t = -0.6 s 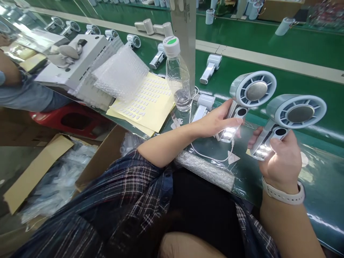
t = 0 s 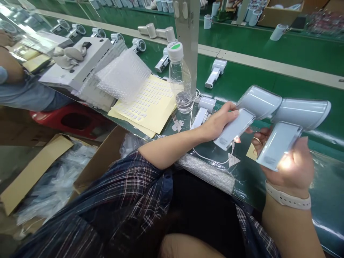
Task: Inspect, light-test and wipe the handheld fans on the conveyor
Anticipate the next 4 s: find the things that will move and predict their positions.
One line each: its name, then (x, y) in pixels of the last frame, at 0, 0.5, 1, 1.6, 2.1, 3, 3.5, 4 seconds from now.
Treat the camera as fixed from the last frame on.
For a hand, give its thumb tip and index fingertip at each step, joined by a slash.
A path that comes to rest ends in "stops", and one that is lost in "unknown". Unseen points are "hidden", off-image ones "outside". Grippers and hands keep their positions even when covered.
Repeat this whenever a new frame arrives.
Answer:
light blue handheld fan: (248, 114) (260, 116) (245, 114) (262, 122) (252, 140) (249, 149) (210, 111) (247, 154)
light blue handheld fan: (290, 129) (296, 131) (297, 140) (300, 136) (299, 158) (290, 163) (336, 180) outside
left hand: (245, 109)/(236, 114) (255, 128)/(251, 119) (248, 112)/(245, 118) (256, 135)/(241, 121) (247, 143)/(254, 128) (247, 151)/(266, 124) (210, 107)/(207, 77) unknown
right hand: (304, 130)/(271, 130) (301, 141)/(277, 131) (307, 141)/(286, 136) (291, 137)/(292, 125) (253, 160)/(286, 140) (244, 165)/(293, 133) unknown

